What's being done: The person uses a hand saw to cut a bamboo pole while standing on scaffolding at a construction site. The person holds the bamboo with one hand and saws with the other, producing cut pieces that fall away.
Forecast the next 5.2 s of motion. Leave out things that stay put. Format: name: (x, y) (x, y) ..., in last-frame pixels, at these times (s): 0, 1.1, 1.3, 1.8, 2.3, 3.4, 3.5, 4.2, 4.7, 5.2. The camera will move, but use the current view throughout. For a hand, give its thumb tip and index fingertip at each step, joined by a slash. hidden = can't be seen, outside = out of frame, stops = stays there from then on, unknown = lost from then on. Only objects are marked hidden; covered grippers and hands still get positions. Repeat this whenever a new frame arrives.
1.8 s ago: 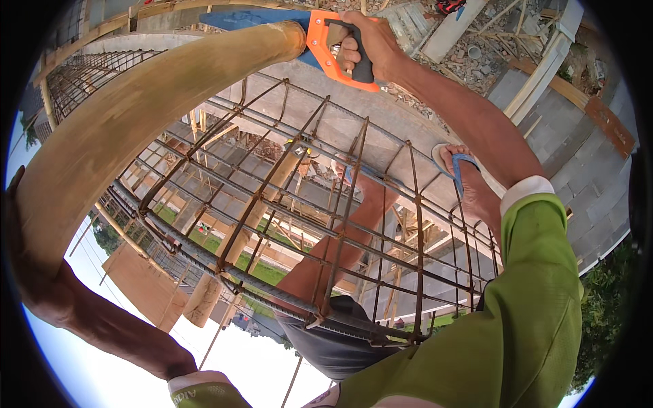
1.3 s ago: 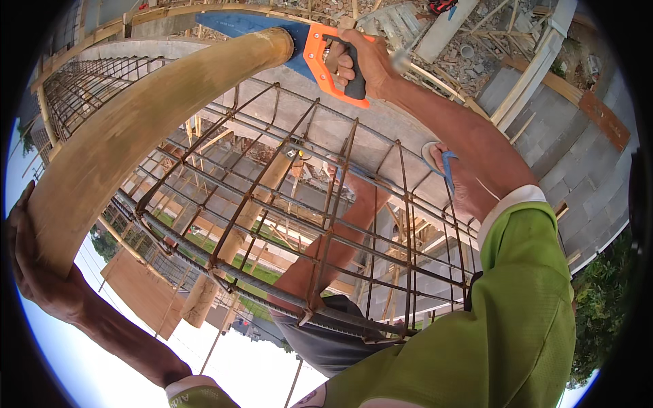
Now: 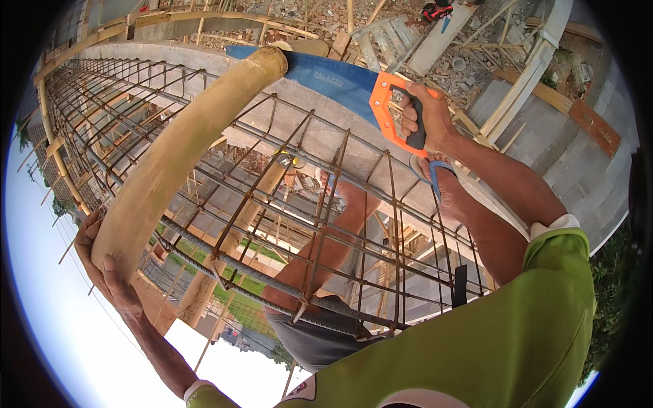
hand saw with blue blade and orange handle: (347, 85) (298, 73) (291, 72) (341, 76) (328, 65) (332, 70) (331, 67) (307, 79) (284, 80) (294, 112)
short length of bamboo pole: (179, 148) (165, 146) (159, 156) (163, 160) (157, 166) (120, 124) (113, 107) (132, 142) (150, 179) (170, 208)
left hand: (108, 249)/(93, 216) (92, 210)/(99, 200) (96, 218)/(98, 205) (131, 239)/(96, 206) (125, 239)/(98, 205) (66, 140)/(68, 135) (60, 94)/(65, 110) (61, 170)/(88, 158) (92, 211)/(124, 211) (131, 247)/(172, 243)
right hand: (406, 84)/(406, 104) (343, 71)/(345, 90) (336, 67)/(340, 87) (413, 73)/(412, 94) (391, 34)/(398, 56) (391, 48)/(397, 62) (388, 40)/(395, 54) (371, 75)/(372, 92) (316, 82)/(318, 98) (297, 126)/(299, 105)

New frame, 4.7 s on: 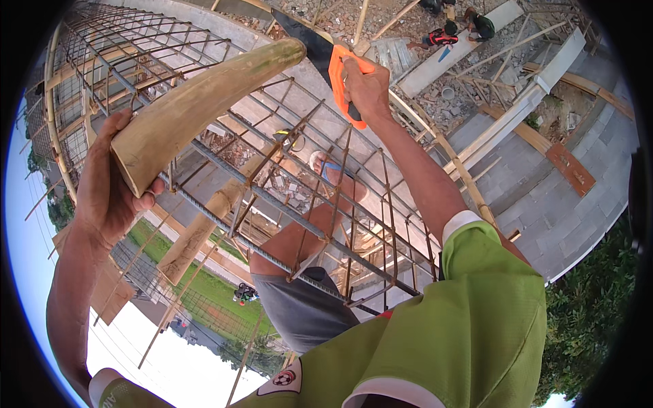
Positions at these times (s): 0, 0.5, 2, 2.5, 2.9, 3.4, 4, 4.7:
hand saw with blue blade and orange handle: (326, 63) (333, 91) (377, 27) (419, 48) (420, 99) (331, 115) (228, 179) (250, 176)
short length of bamboo pole: (204, 100) (224, 127) (91, 275) hidden hidden hidden hidden hidden
left hand: (129, 110)/(157, 127) (164, 157)/(206, 167) (106, 306)/(109, 271) (167, 223)/(178, 217) (160, 234)/(165, 226) (163, 228)/(164, 219) (159, 229)/(161, 221) (159, 230)/(158, 222)
right hand: (353, 72)/(350, 85) (333, 101)/(335, 86) (416, 18)/(430, 58) (457, 80)/(449, 92) (445, 171)/(450, 129) (363, 279)/(363, 242) (302, 275)/(268, 280) (324, 252)/(294, 241)

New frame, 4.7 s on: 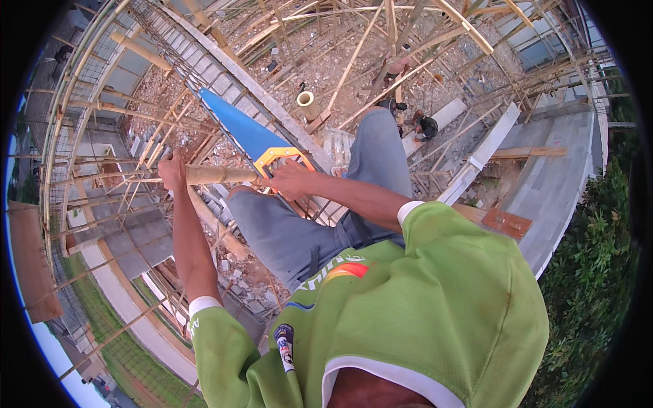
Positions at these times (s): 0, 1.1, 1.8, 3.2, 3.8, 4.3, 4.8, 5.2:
hand saw with blue blade and orange handle: (253, 139) (263, 130) stops
left hand: (177, 151)/(172, 154) (193, 136)/(188, 141) (205, 144)/(197, 145) (198, 136)/(192, 140) (197, 141)/(194, 143) (195, 142)/(192, 145) stops
right hand: (286, 192)/(267, 184) (367, 153)/(368, 131) (306, 145)/(312, 137) (311, 144)/(312, 137) (312, 143)/(314, 141) (313, 145)/(315, 136) (313, 146)/(318, 137) (308, 150)/(317, 138)

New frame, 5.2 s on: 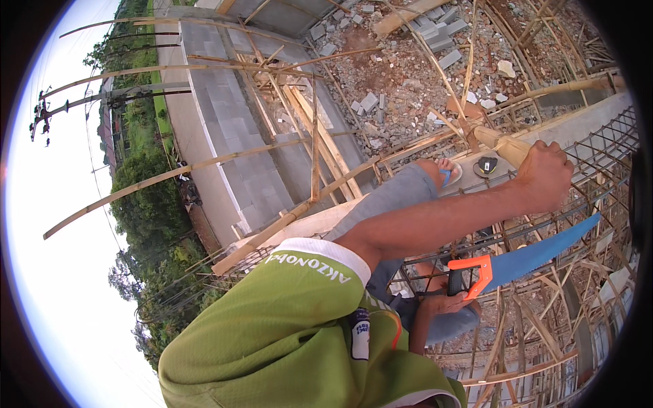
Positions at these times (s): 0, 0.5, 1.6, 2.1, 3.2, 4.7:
hand saw with blue blade and orange handle: (515, 263) (520, 261) (522, 250) (521, 250) (521, 252) (510, 273)
left hand: (559, 188)/(556, 177) (558, 194)/(562, 176) (315, 268)/(317, 260) (318, 268)/(320, 261) (319, 266)/(322, 258) (507, 135)/(520, 95)
right hand: (467, 293)/(474, 291) (473, 288)/(475, 279) (480, 279)/(481, 271) (484, 278)/(485, 270) (485, 278)/(483, 269) (465, 284)/(474, 286)

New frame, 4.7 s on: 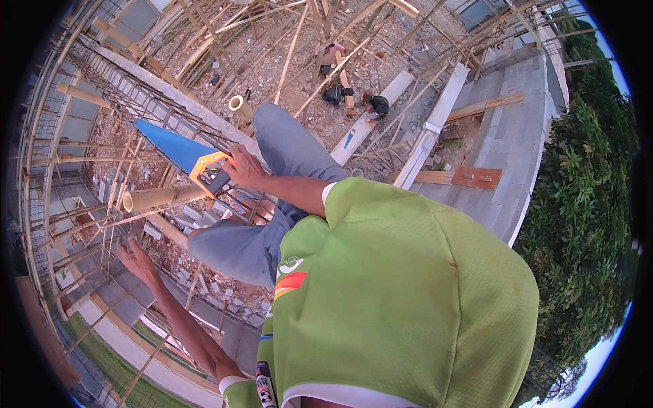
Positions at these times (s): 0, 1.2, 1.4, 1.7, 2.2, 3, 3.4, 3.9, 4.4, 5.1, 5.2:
left hand: (128, 240)/(119, 240) (141, 189)/(129, 190) stops

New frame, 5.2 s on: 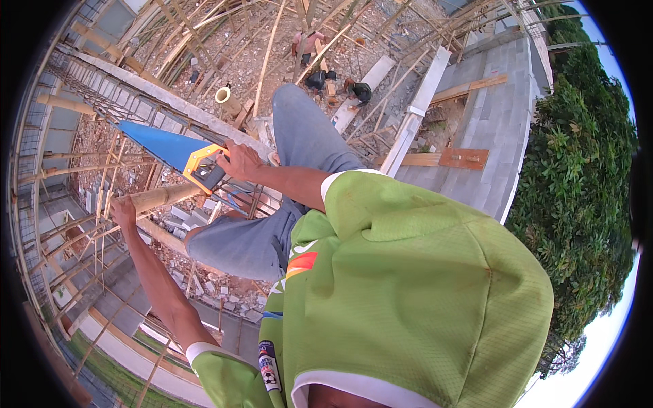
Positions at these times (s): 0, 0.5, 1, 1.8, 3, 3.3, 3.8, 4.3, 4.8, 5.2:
left hand: (127, 194)/(112, 194) (125, 194)/(111, 195) (129, 195)/(112, 195) (129, 197)/(114, 196) (127, 188)/(118, 194) (116, 183)/(118, 194) (116, 190)/(117, 197) (118, 194)/(121, 201) (116, 196)/(118, 200) (113, 197)/(113, 202)

